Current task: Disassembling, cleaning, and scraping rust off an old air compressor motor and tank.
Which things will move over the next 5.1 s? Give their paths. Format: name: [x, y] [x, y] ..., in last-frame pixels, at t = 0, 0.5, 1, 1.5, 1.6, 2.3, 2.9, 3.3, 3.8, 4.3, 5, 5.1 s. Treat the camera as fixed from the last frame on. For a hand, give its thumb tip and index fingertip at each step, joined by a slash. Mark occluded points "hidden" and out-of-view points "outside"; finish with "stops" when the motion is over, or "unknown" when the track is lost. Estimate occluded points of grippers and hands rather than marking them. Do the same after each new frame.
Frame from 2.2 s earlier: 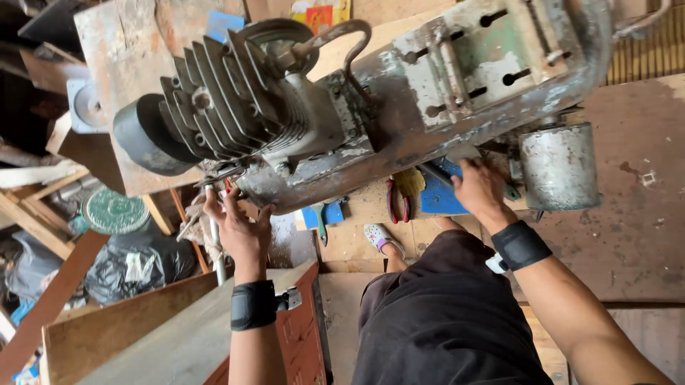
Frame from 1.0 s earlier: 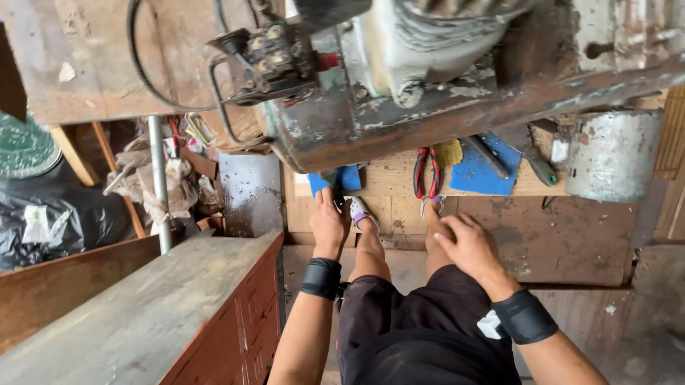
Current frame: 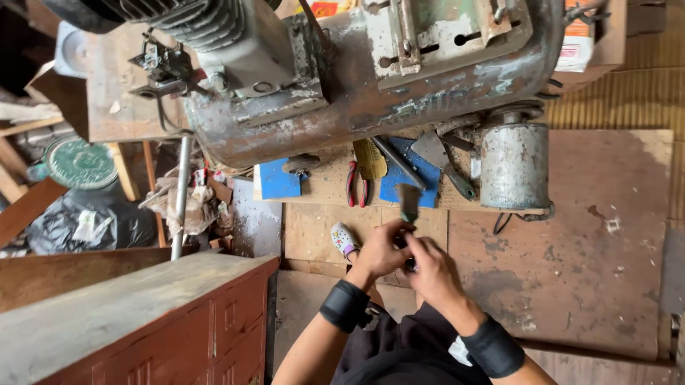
green-handled paintbrush: [408, 212] [439, 225] [435, 231] [449, 238] [451, 236] [447, 233] [438, 226] [459, 219] [469, 206] [476, 188] [320, 270] [321, 253]
metal-handled hammer: [398, 163] [398, 163] [371, 154] [357, 165] [340, 178] [267, 172] [264, 179] stops
red-handled pliers: [356, 182] [356, 182] [356, 182] [356, 182] [356, 182] [356, 182] [356, 182] [356, 182] [378, 137] [314, 201] [253, 253] [252, 255]
yellow sandpaper piece: [369, 158] [369, 158] [369, 158] [369, 158] [369, 158] [369, 158] [369, 158] [371, 161] [392, 159] [320, 219] [252, 270] [251, 273]
blue sheet: [411, 174] [411, 174] [411, 174] [411, 174] [411, 174] [411, 174] [411, 174] [411, 174] [418, 152] [352, 199] [278, 246] [269, 253]
left hand: [408, 246]/[408, 224] [403, 178]/[388, 169] [393, 174]/[370, 169] [352, 200]/[347, 192] [334, 220]/[328, 215] [276, 197]/[274, 203] [303, 198]/[278, 180] [406, 176]/[346, 153] [396, 181]/[368, 148] [341, 233]/[302, 205] [284, 281]/[242, 258] [280, 283]/[241, 260]
right hand: [407, 268]/[406, 235] [439, 246]/[443, 232] [430, 251]/[431, 239] [438, 256]/[442, 251] [439, 254]/[443, 250] [434, 248]/[441, 244] [430, 241]/[442, 221] [456, 235]/[463, 212] [469, 220]/[470, 198] [468, 202]/[473, 183] [327, 276]/[318, 270] [323, 267]/[317, 258]

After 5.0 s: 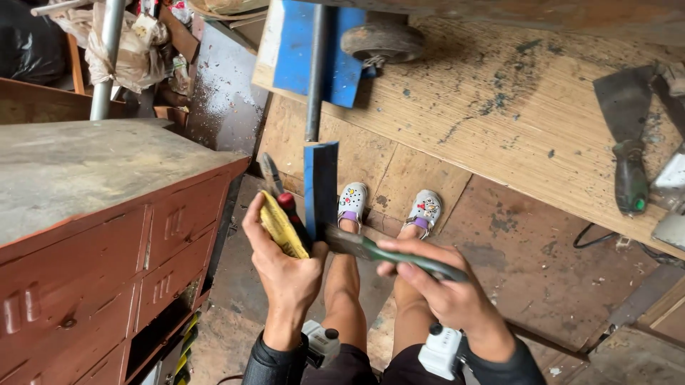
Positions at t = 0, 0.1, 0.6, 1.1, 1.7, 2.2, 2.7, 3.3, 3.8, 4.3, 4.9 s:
green-handled paintbrush: [391, 255] [390, 224] [484, 125] [536, 145] [535, 184] [573, 192] [592, 90] [532, 62] [390, 165] [431, 54] [523, 113]
red-handled pliers: [280, 192] [275, 192] [263, 190] [277, 187] [273, 175] [295, 177] [277, 172] [260, 170] [259, 168] [265, 176] [277, 169]
yellow sandpaper piece: [281, 226] [274, 226] [262, 220] [273, 219] [270, 208] [288, 206] [269, 203] [250, 201] [247, 198] [255, 206] [269, 201]
blue sheet: [321, 190] [302, 196] [293, 195] [304, 196] [306, 184] [318, 185] [309, 181] [297, 179] [296, 178] [297, 183] [307, 174]
left hand: [315, 243]/[261, 194] [308, 244]/[255, 194] [295, 237]/[250, 188] [302, 237]/[259, 187] [292, 226]/[251, 173] [306, 225]/[274, 168] [299, 227]/[257, 168] [288, 228]/[243, 171] [287, 228]/[243, 166] [286, 231]/[245, 172] [297, 223]/[255, 162]
right hand: [403, 269]/[384, 251] [391, 247]/[378, 227] [474, 153]/[480, 139] [512, 170]/[538, 148] [499, 205]/[526, 187] [542, 207]/[572, 198] [567, 122]/[596, 96] [517, 85]/[542, 60] [399, 195]/[400, 167] [428, 56]/[440, 25] [499, 145]/[523, 122]

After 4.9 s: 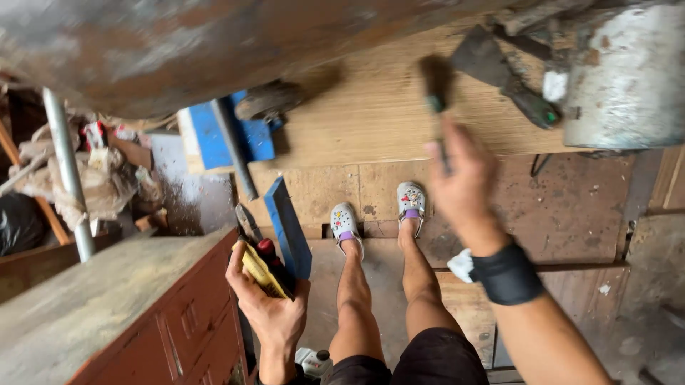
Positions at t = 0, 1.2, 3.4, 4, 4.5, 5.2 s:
green-handled paintbrush: [437, 109] [563, 166] hidden [461, 161] stops
red-handled pliers: [259, 241] [326, 127] hidden [365, 160] stops
yellow sandpaper piece: [262, 272] [316, 161] hidden hidden [393, 147] [393, 147]
blue sheet: [288, 230] [361, 168] stops
dark needle-nose pliers: hidden hidden hidden hidden [612, 16] [629, 20]
left hand: [297, 275]/[240, 241] [345, 170]/[297, 144] unknown
right hand: [431, 141]/[440, 116] [531, 203]/[542, 170] [646, 138]/[659, 108] outside [629, 40]/outside [658, 26]/[641, 33]

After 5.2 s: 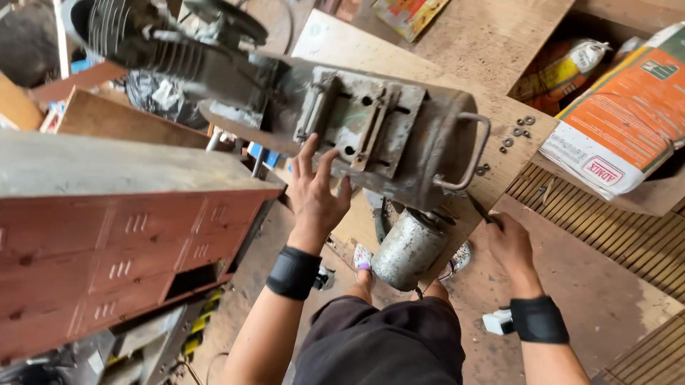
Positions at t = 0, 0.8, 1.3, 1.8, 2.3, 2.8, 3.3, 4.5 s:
dark needle-nose pliers: [483, 211] [488, 270] [444, 319] [448, 302] [423, 263] [438, 254] [428, 244] [429, 248]
left hand: [343, 178]/[335, 152] [325, 189]/[323, 174] [320, 232]/[328, 220] [366, 275]/[376, 239] [382, 282]/[375, 238] [390, 278]/[370, 224] [393, 275]/[374, 220] [390, 272]/[373, 226]
right hand: [492, 224]/[490, 224] [477, 278]/[472, 286] [437, 325]/[434, 329] [441, 312]/[448, 309] [432, 279]/[437, 272] [457, 273]/[454, 253] [443, 260]/[447, 244] [430, 255]/[445, 248]

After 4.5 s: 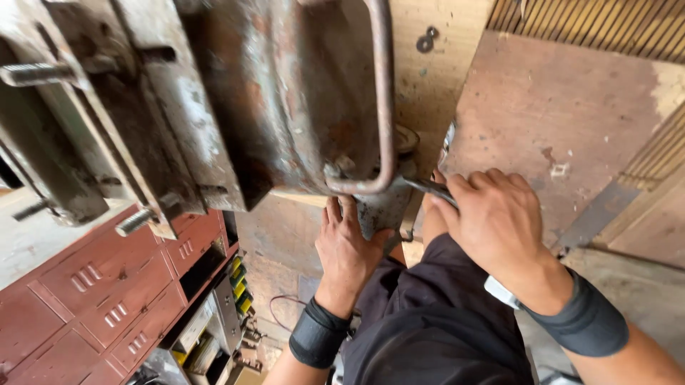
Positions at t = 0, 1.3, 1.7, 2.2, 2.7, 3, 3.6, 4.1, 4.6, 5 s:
dark needle-nose pliers: [430, 188] [443, 163] [441, 167] [446, 167] [440, 172] [429, 184] [433, 158] [446, 160] [443, 147] [435, 136]
left hand: [390, 231]/[345, 185] [392, 232]/[353, 191] [393, 232]/[353, 192] [392, 231]/[353, 198] [392, 232]/[356, 199] [393, 234]/[354, 190] [391, 232]/[346, 184] stops
right hand: [435, 198]/[452, 179] [414, 185]/[424, 179] [412, 184]/[420, 179] [415, 182]/[435, 178] [413, 182]/[426, 184] [408, 187]/[420, 190] [412, 172]/[425, 169] [417, 177]/[433, 173] [414, 170]/[429, 173] [405, 159]/[431, 154]

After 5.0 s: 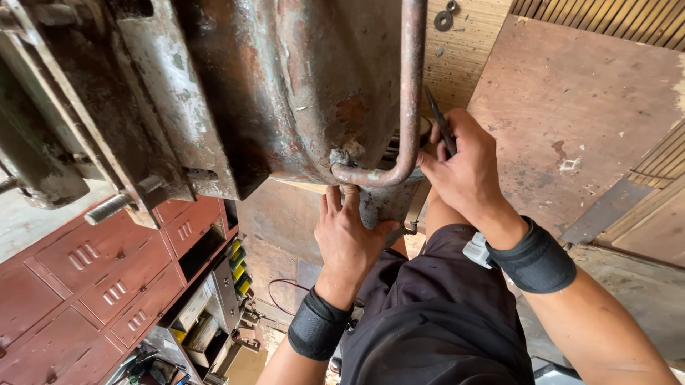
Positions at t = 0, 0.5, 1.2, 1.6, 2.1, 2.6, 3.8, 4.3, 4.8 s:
dark needle-nose pliers: [441, 123] [477, 106] [438, 154] [465, 159] [460, 150] [458, 151] [475, 202] [472, 218] [427, 228]
grey cylindrical electric motor: [387, 200] [387, 200] [387, 200] [387, 200] [387, 200] [387, 200] [358, 233] [367, 244] [332, 235]
left hand: [396, 224]/[353, 176] [394, 229]/[349, 180] [393, 227]/[343, 177] [394, 230]/[343, 178] [394, 231]/[343, 178] [395, 230]/[341, 177] [349, 248]/[326, 235] [360, 254]/[324, 235] [328, 235]/[291, 217]
right hand: [410, 147]/[437, 142] [439, 136]/[472, 131] [433, 160]/[454, 146] [457, 170]/[473, 171] [444, 163]/[458, 160] [432, 158]/[437, 153] [446, 214]/[466, 211] [449, 236]/[454, 222] [405, 245]/[412, 231]

